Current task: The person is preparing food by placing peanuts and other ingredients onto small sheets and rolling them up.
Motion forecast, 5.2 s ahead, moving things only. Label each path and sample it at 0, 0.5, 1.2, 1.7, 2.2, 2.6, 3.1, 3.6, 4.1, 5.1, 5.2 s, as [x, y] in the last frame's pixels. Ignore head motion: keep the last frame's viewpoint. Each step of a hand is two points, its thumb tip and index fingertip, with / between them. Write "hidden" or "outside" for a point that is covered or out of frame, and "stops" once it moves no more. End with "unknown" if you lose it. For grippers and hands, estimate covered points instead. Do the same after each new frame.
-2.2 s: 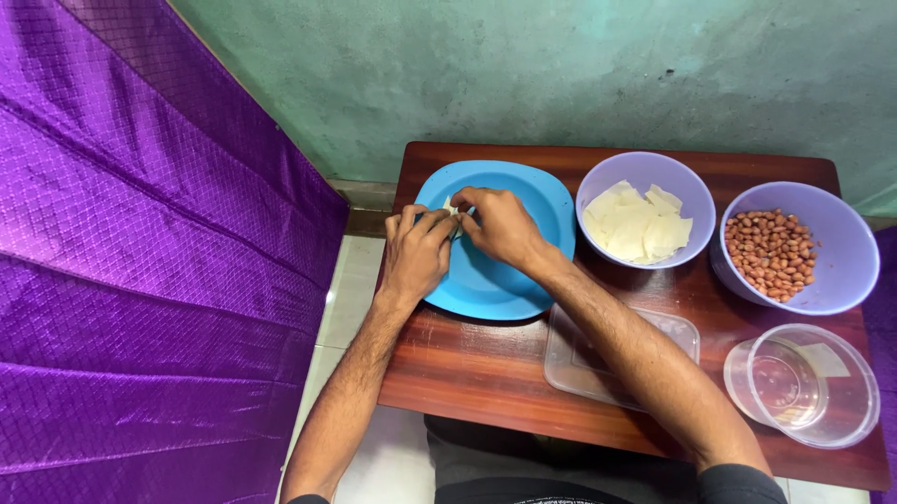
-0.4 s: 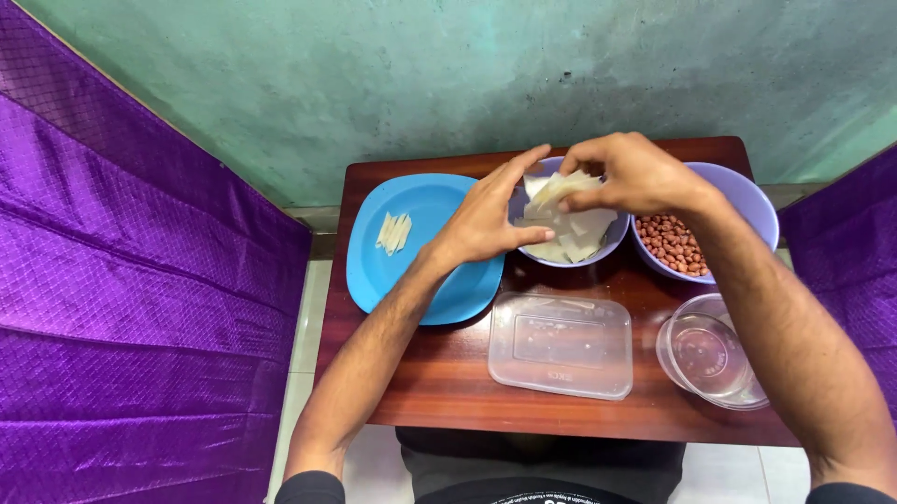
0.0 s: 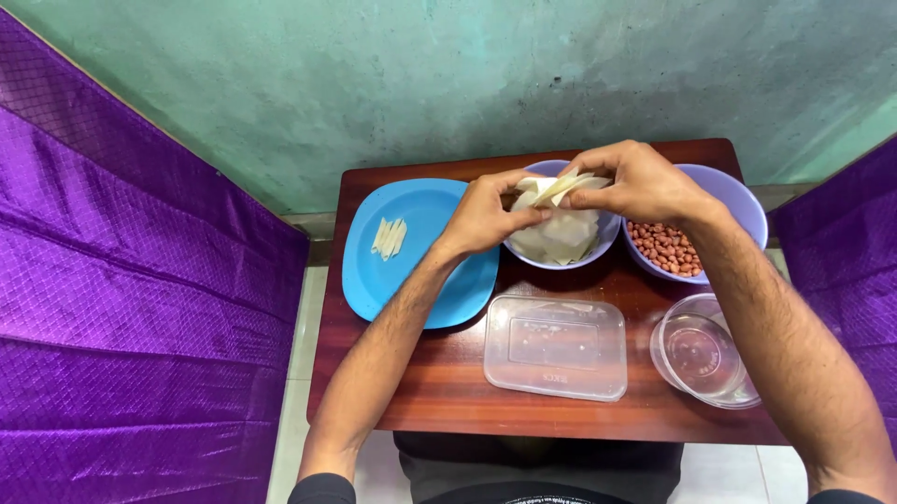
small pale pastry sheet: [558, 190] [553, 189] [556, 191] [565, 193] [559, 197] [557, 204] [565, 181] [564, 187] [552, 190] [557, 258] [557, 264]
left hand: [551, 215]/[555, 181] [543, 208]/[547, 174] [546, 211]/[551, 155] [556, 216]/[555, 183] [553, 228]/[554, 184] [557, 238]/[558, 186] [558, 224]/[548, 206] [552, 211]/[553, 194] [547, 197]/[561, 169] [549, 273]/[549, 223] [550, 282]/[551, 227]
right hand: [560, 203]/[552, 187] [578, 206]/[568, 198] [567, 205]/[577, 209] [570, 196]/[575, 202] [569, 199]/[560, 188] [572, 198]/[569, 192] [583, 175]/[575, 161] [588, 181]/[581, 165] [578, 191]/[570, 175] [577, 292]/[578, 227] [567, 292]/[574, 223]

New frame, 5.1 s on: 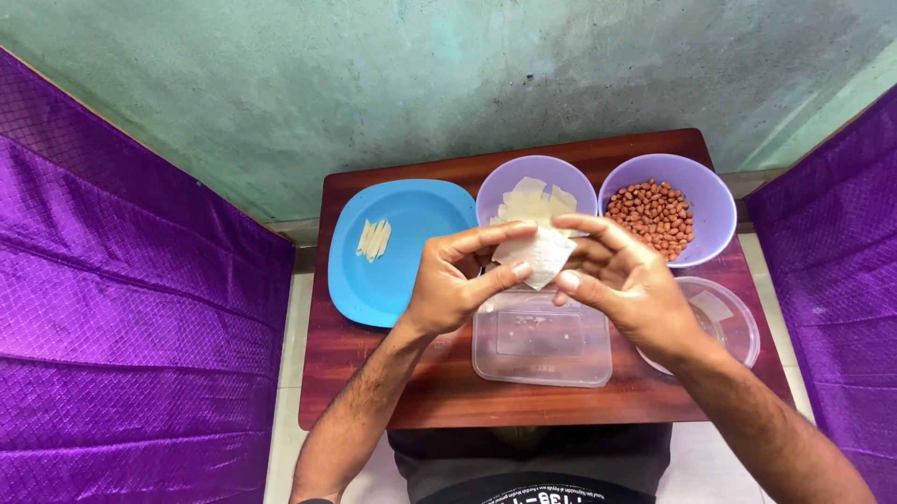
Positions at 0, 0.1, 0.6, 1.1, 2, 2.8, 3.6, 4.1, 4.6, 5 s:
small pale pastry sheet: [537, 255] [537, 260] [531, 277] [531, 270] [522, 257] [537, 266] [540, 271] [537, 262] [541, 255] [540, 252]
left hand: [529, 269]/[527, 220] [530, 279]/[529, 225] [510, 284]/[499, 239] [497, 280]/[494, 241] [494, 263]/[484, 234] [513, 296]/[493, 239] [534, 293]/[537, 217] [535, 278]/[532, 215] [533, 264]/[538, 215] [527, 259]/[532, 250]
right hand: [558, 287]/[556, 223] [548, 288]/[553, 218] [539, 287]/[546, 244] [565, 264]/[574, 225] [558, 263]/[558, 250] [562, 287]/[617, 195] [562, 288]/[624, 179] [555, 284]/[616, 171] [566, 268]/[634, 174] [568, 265]/[629, 153]

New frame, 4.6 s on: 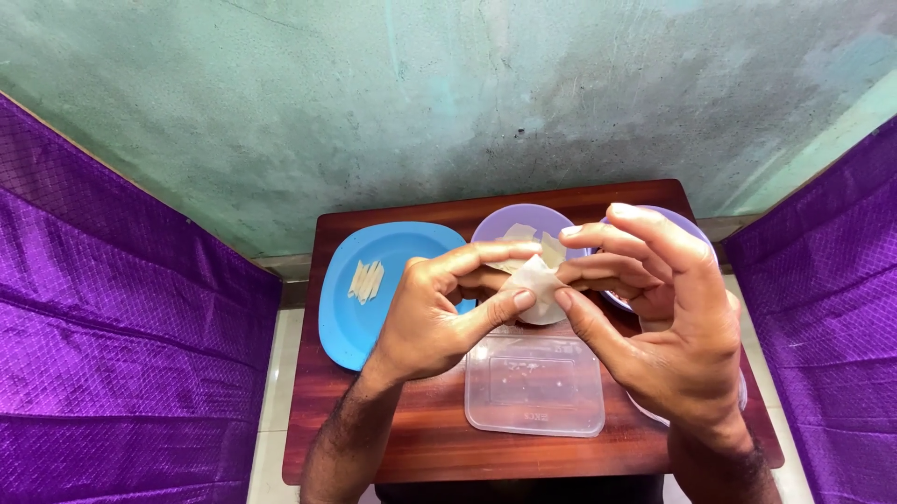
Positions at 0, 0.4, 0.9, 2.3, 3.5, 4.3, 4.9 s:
left hand: [529, 299]/[533, 253] [523, 294]/[527, 285] [524, 292]/[528, 280] [526, 299]/[527, 285] [538, 314]/[530, 243] [536, 316]/[525, 221] [539, 328]/[540, 234]
right hand: [560, 303]/[622, 218] [562, 300]/[615, 199] [566, 287]/[612, 198] [544, 307]/[558, 239] [544, 309]/[562, 242] [572, 278]/[573, 234] [555, 288]/[576, 231]

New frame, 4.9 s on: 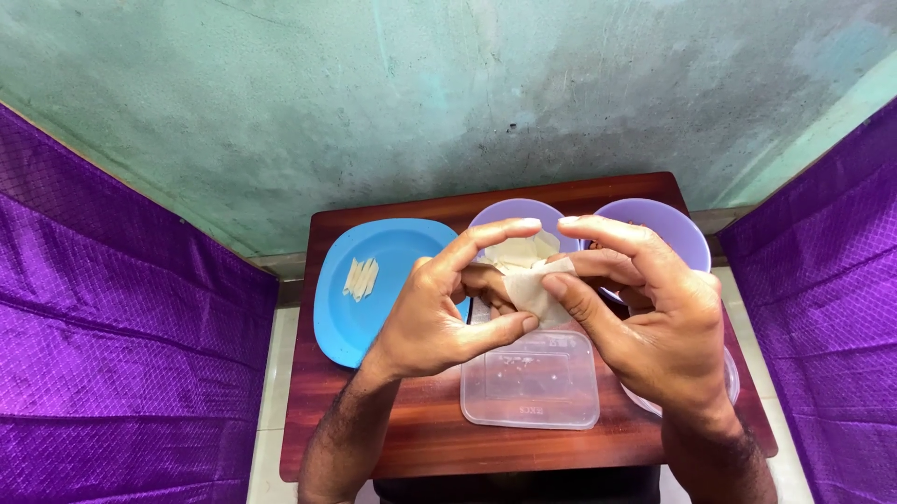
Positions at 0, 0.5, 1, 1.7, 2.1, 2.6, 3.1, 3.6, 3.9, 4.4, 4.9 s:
small pale pastry sheet: [537, 288] [537, 288] [537, 297] [527, 291] [517, 292] [537, 295] [527, 299] [514, 304] [519, 293] [537, 292] [525, 289]
left hand: [534, 323]/[533, 227] [516, 283]/[514, 241] [524, 299]/[519, 240] [527, 300]/[516, 228] [504, 274]/[484, 223] [519, 316]/[512, 234] [520, 292]/[501, 238] [527, 292]/[508, 243] [510, 278]/[487, 215] [528, 307]/[519, 226] [513, 287]/[502, 277]
right hand: [549, 283]/[570, 224] [550, 289]/[560, 226] [553, 280]/[566, 226] [533, 294]/[550, 221] [532, 299]/[546, 227] [559, 282]/[588, 209] [540, 297]/[563, 219] [525, 301]/[544, 226] [533, 298]/[555, 223] [553, 289]/[579, 210] [535, 302]/[563, 223]

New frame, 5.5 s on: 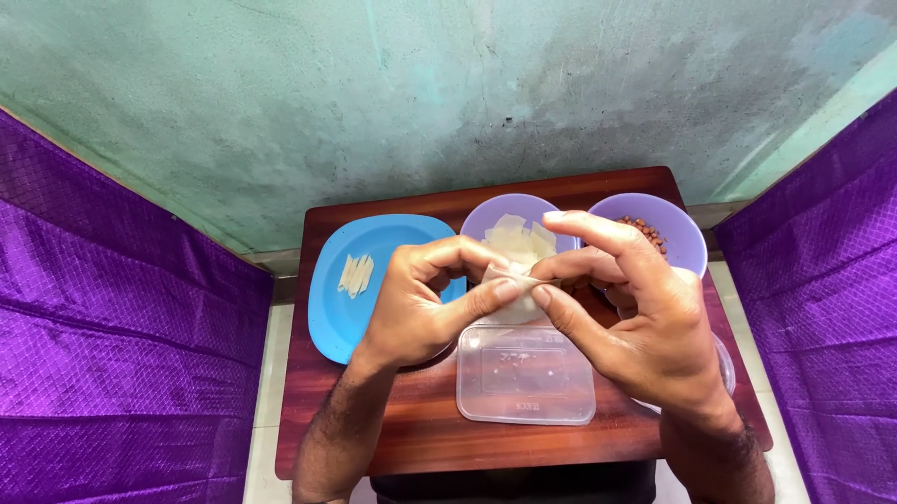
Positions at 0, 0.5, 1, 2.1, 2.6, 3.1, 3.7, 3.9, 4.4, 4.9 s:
small pale pastry sheet: [516, 294] [522, 289] [526, 298] [506, 281] [509, 285] [512, 290] [517, 286] [526, 297] [544, 294] [546, 291]
left hand: [518, 287]/[512, 280] [499, 273]/[496, 280] [522, 294]/[515, 278] [491, 255]/[483, 250] [504, 272]/[485, 246] [509, 283]/[483, 237] [492, 284]/[470, 239] [507, 294]/[486, 249] [518, 304]/[497, 243] [525, 312]/[504, 237]
right hand: [538, 295]/[554, 220] [549, 279]/[578, 208] [528, 291]/[552, 216] [531, 288]/[555, 211] [518, 296]/[553, 211] [533, 290]/[562, 217] [534, 294]/[565, 220] [528, 301]/[561, 224] [547, 280]/[593, 219] [552, 274]/[607, 219]

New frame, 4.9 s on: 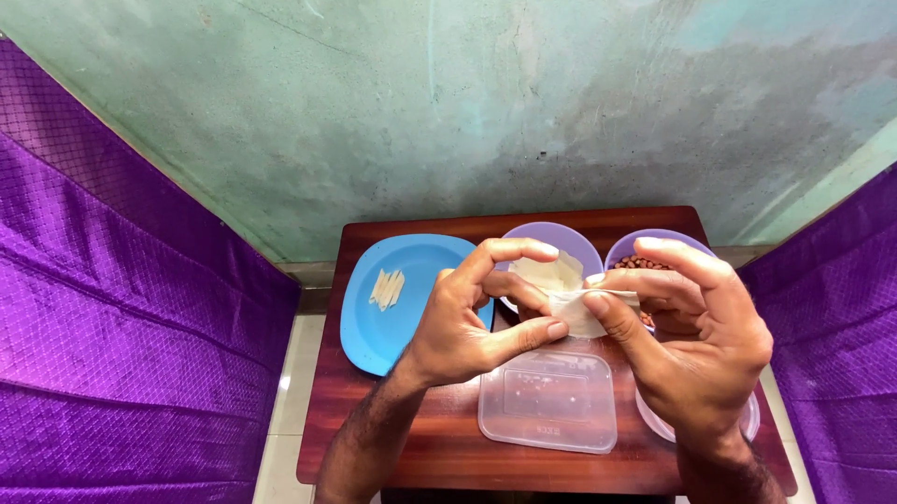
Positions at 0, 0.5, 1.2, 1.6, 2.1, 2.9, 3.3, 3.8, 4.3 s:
small pale pastry sheet: [584, 311] [581, 313] [559, 313] [551, 317] [544, 320] [550, 314] [554, 331] [547, 318] [545, 306]
left hand: [564, 329]/[548, 258] [560, 336]/[548, 251] [544, 306]/[522, 245] [549, 326]/[529, 250] [541, 301]/[532, 248] [547, 313]/[537, 258] [556, 318]/[548, 266] [547, 298]/[555, 258] [521, 298]/[522, 242]
right hand: [590, 297]/[646, 248] [588, 296]/[637, 250] [578, 303]/[610, 250] [563, 312]/[594, 249] [553, 324]/[579, 253] [556, 316]/[594, 244] [552, 322]/[598, 246] [551, 316]/[587, 250] [572, 307]/[613, 244]

